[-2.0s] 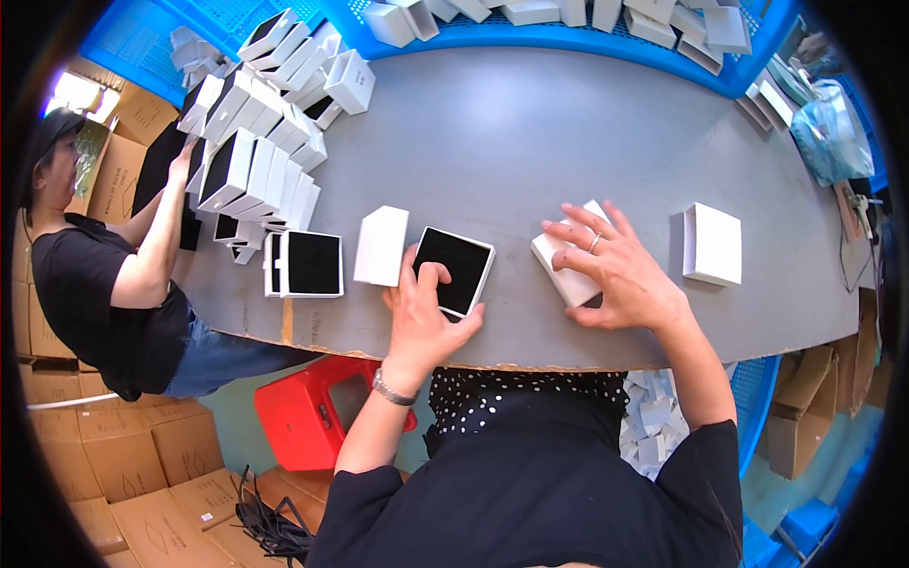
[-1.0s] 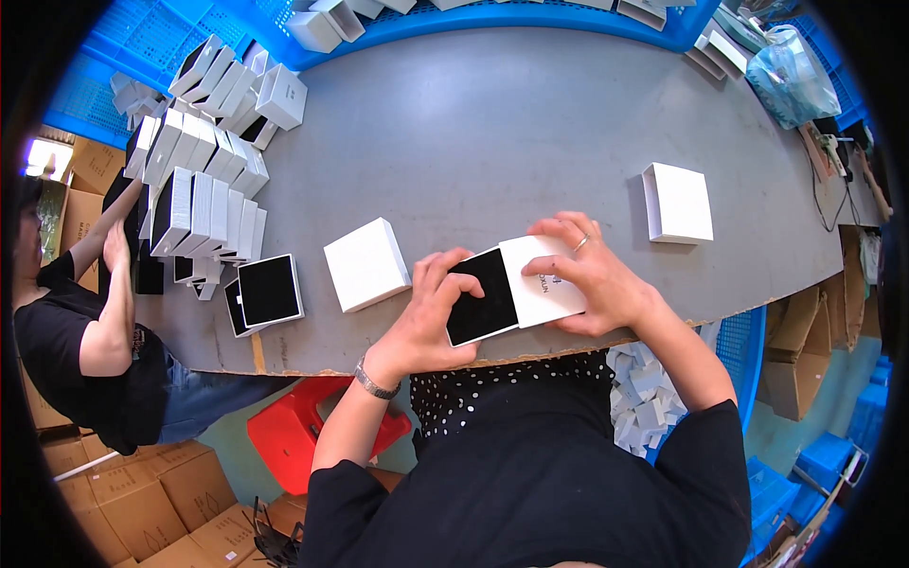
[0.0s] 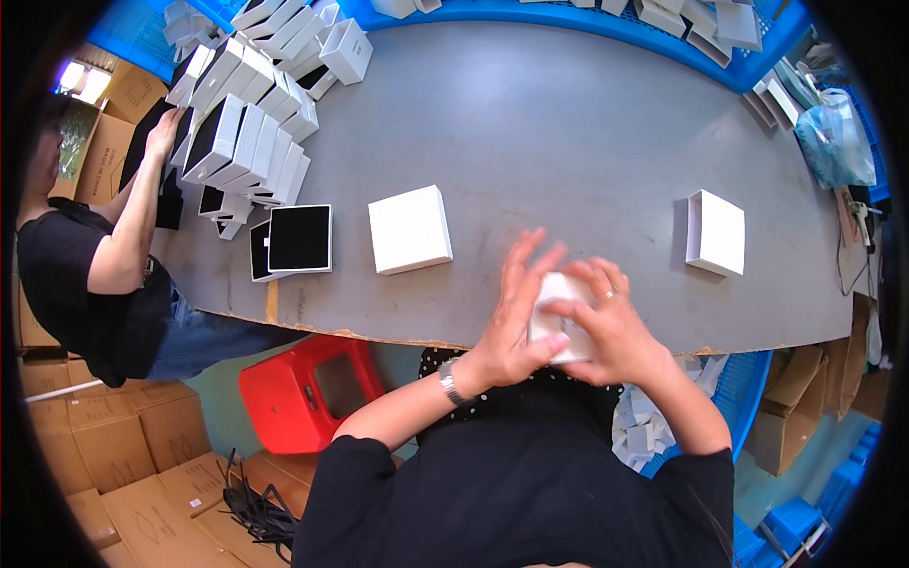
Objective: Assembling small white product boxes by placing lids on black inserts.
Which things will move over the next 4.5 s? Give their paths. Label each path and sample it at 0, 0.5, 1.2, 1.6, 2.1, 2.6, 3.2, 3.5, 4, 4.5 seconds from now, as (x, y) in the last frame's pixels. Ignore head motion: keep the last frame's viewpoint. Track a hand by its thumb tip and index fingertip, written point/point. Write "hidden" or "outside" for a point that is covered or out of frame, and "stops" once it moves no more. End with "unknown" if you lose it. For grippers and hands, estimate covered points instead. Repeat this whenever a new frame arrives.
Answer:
white tray with black insert: (409, 229) (464, 234) (486, 225) (480, 232) (516, 245) (508, 265) hidden hidden hidden hidden
white box sleeve: (716, 233) (694, 214) (625, 195) (643, 261) (595, 248) (570, 266) (700, 362) hidden hidden hidden
white tray with black insert: (300, 237) (300, 237) (300, 237) (300, 237) (300, 237) (300, 237) (297, 246) (409, 243) (360, 212) (432, 255)
white box sleeve: hidden hidden hidden hidden hidden hidden outside outside (434, 131) (483, 229)
left hand: (561, 340)/(555, 247) (457, 255)/(443, 167) (481, 260)/(450, 197) (469, 295)/(492, 231) (508, 290)/(519, 232) (523, 307)/(511, 221) (309, 286)/(286, 213) (414, 296)/(377, 220) (400, 264)/(337, 200) (445, 301)/(413, 223)
right hand: (570, 360)/(549, 318) (682, 250)/(694, 188) (603, 232)/(613, 166) (654, 278)/(642, 233) (593, 286)/(583, 216) (566, 311)/(545, 247) (660, 267)/(661, 228) (413, 66)/(388, 23) (480, 182)/(419, 99) (519, 273)/(459, 192)

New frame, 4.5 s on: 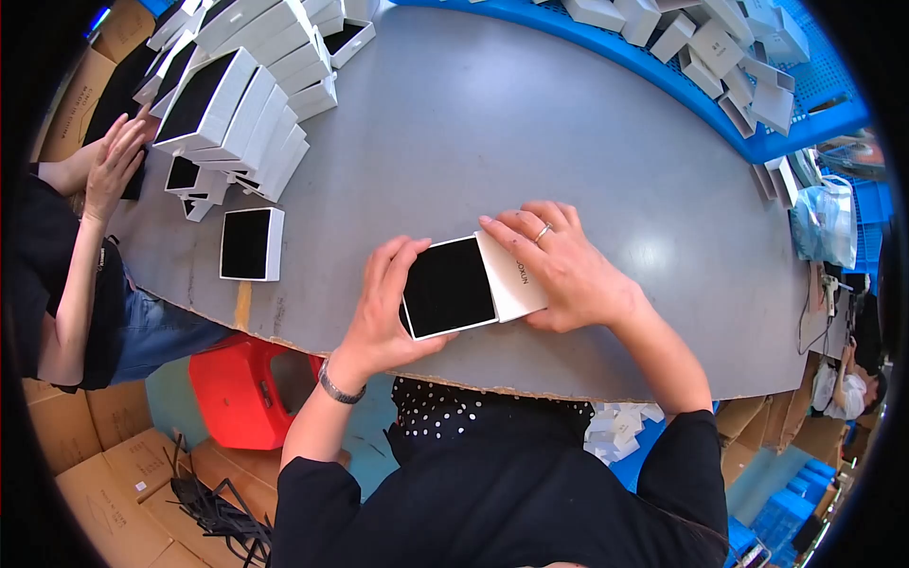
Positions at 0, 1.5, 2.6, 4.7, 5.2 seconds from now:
white tray with black insert: (449, 287) (480, 323) hidden hidden hidden
white box sleeve: (514, 271) (508, 316) (754, 316) hidden hidden
large blue plastic crate: (682, 71) (682, 71) (682, 71) outside outside
heap of white box sleeves: (696, 40) (696, 40) (696, 40) (674, 6) (669, 21)
left hand: (445, 327)/(426, 242) (411, 283)/(415, 188) (473, 253)/(465, 214) outside outside
right hand: (526, 308)/(485, 217) (501, 348)/(477, 257) (696, 330)/(739, 313) (823, 142)/(828, 149) (823, 153)/(829, 154)

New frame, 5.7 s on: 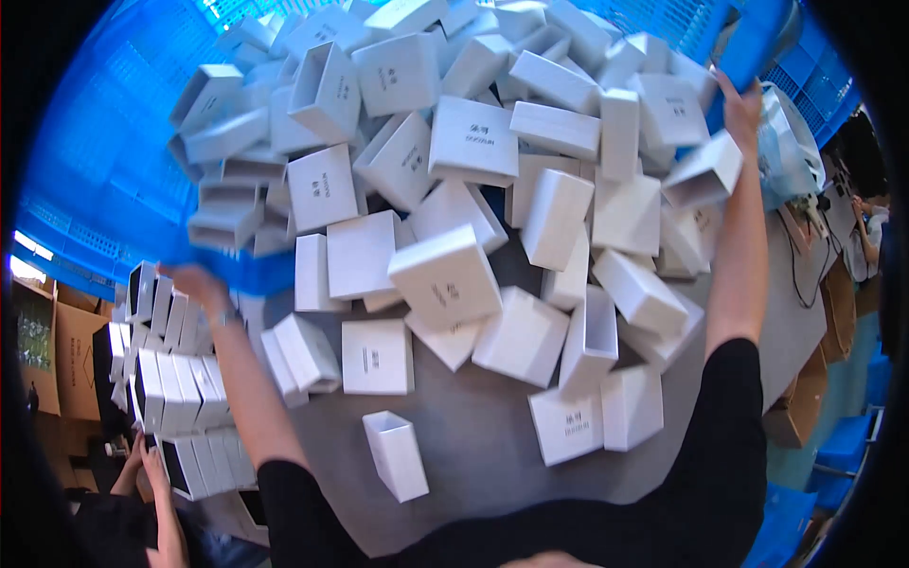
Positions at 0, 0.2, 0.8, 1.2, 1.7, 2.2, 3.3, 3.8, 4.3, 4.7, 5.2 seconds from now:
white tray with black insert: (254, 507) (254, 507) (254, 507) (254, 507) (298, 484) (384, 527) (424, 539) (421, 553) (423, 548) hidden hidden
large blue plastic crate: (398, 128) (450, 120) (429, 241) stops
white box sleeve: (565, 423) (565, 423) (565, 423) (534, 354) (525, 449) (496, 462) (486, 478) (481, 481) (499, 479) (533, 492) (655, 485)
white box sleeve: (395, 454) (395, 454) (395, 454) (452, 414) (459, 408) (459, 408) (459, 408) (459, 408) (459, 408) (459, 408) (456, 427)
white box sleeve: (378, 356) (378, 356) (378, 356) (382, 365) (383, 392) stops
white box sleeve: (632, 406) (632, 406) (632, 406) (610, 348) (596, 380) stops
white tray with black insert: hidden hidden (206, 437) (206, 437) (206, 437) (206, 437) (206, 437) (206, 437) (206, 437) (206, 437) (204, 404)
heap of white box sleeves: (462, 185) (500, 183) (485, 277) stops
left hand: (208, 254)/(198, 252) (215, 254)/(240, 229) (455, 483)/(427, 427) (466, 433)/(440, 391) (328, 479)/(296, 468) (424, 502)/(390, 484) (452, 520)/(431, 504) (466, 530)/(425, 483) (414, 507)/(401, 457) (371, 493)/(328, 461) (215, 410)/(194, 406)
right hand: (737, 80)/(746, 73) (738, 105)/(748, 94) (608, 451)/(620, 399) (555, 382)/(553, 349) (540, 496)/(516, 445) (499, 502)/(478, 465) (492, 511)/(462, 487) (492, 513)/(457, 489) (500, 513)/(468, 487) (529, 525)/(510, 493) (486, 434)/(459, 404)

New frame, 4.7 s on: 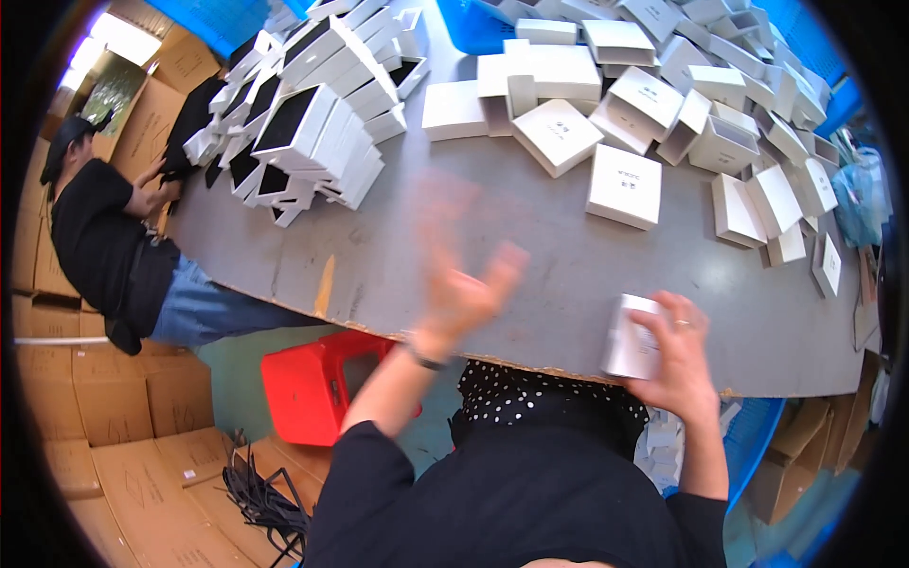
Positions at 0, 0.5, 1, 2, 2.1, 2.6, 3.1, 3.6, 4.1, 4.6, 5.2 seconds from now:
white box sleeve: (636, 338) (747, 373) hidden hidden hidden hidden hidden hidden hidden hidden hidden
white box sleeve: (625, 186) (607, 213) (661, 318) (669, 346) (724, 411) hidden hidden hidden hidden hidden hidden
white box sleeve: (557, 136) (557, 136) (557, 136) (557, 136) (557, 136) (545, 219) (614, 286) (594, 302) (595, 308) (631, 330) hidden
white box sleeve: (737, 212) (737, 212) (737, 212) (737, 212) (737, 212) (737, 212) (737, 212) (737, 212) (737, 212) (737, 212) (753, 236)
white tray with black insert: (294, 126) (286, 122) (575, 279) hidden hidden hidden hidden hidden hidden hidden hidden
white tray with black insert: hidden (314, 135) (314, 135) (314, 135) (314, 135) (274, 146) (283, 196) (528, 306) (546, 295) hidden hidden
white tray with black insert: hidden hidden (325, 158) (325, 158) (325, 158) (325, 158) (325, 158) (325, 158) (325, 158) (325, 158) (469, 250)
left hand: (500, 245)/(457, 189) (295, 135)/(265, 129) (550, 314)/(553, 248) (533, 269)/(492, 190) (398, 176)/(338, 147) (307, 157)/(284, 147) (310, 206)/(268, 187) (512, 341)/(487, 241) (529, 332)/(546, 247) (503, 276)/(483, 210) (474, 276)/(435, 209)
right hand: (626, 376)/(633, 315) (614, 249)/(611, 196) (650, 361)/(653, 316) (661, 374)/(659, 327) (684, 353)/(683, 304) (561, 254)/(543, 199) (606, 327)/(612, 271) (583, 336)/(584, 284) (578, 341)/(583, 290) (625, 373)/(633, 319) (695, 247)/(697, 212)

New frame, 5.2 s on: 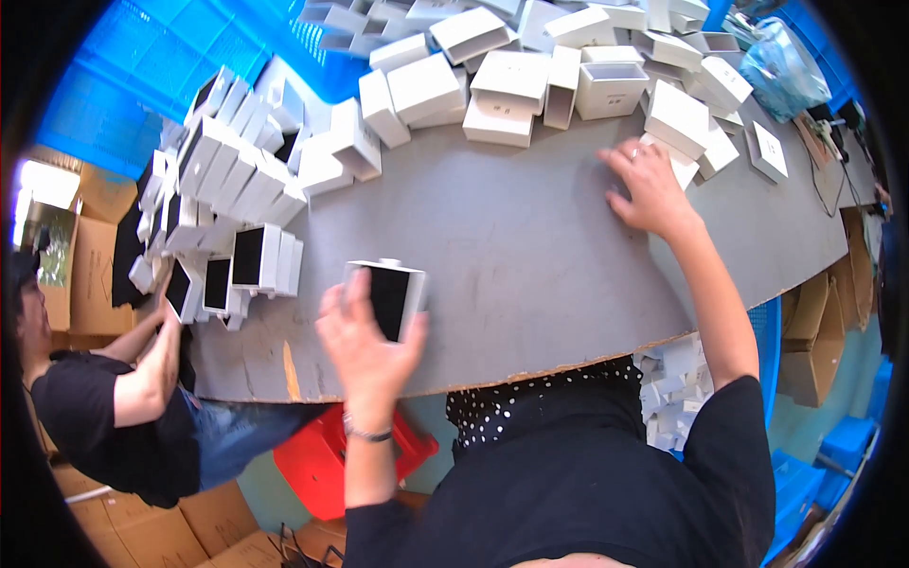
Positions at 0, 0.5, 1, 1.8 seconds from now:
white box sleeve: (670, 160) (610, 249) (646, 257) (567, 308)
white tray with black insert: (386, 300) (468, 292) (491, 302) (515, 312)
left hand: (409, 316)/(347, 272) (470, 334)/(437, 266) (488, 341)/(468, 258) (515, 349)/(497, 273)
right hand: (617, 197)/(605, 163) (625, 272)/(607, 232) (678, 259)/(699, 226) (582, 339)/(544, 263)

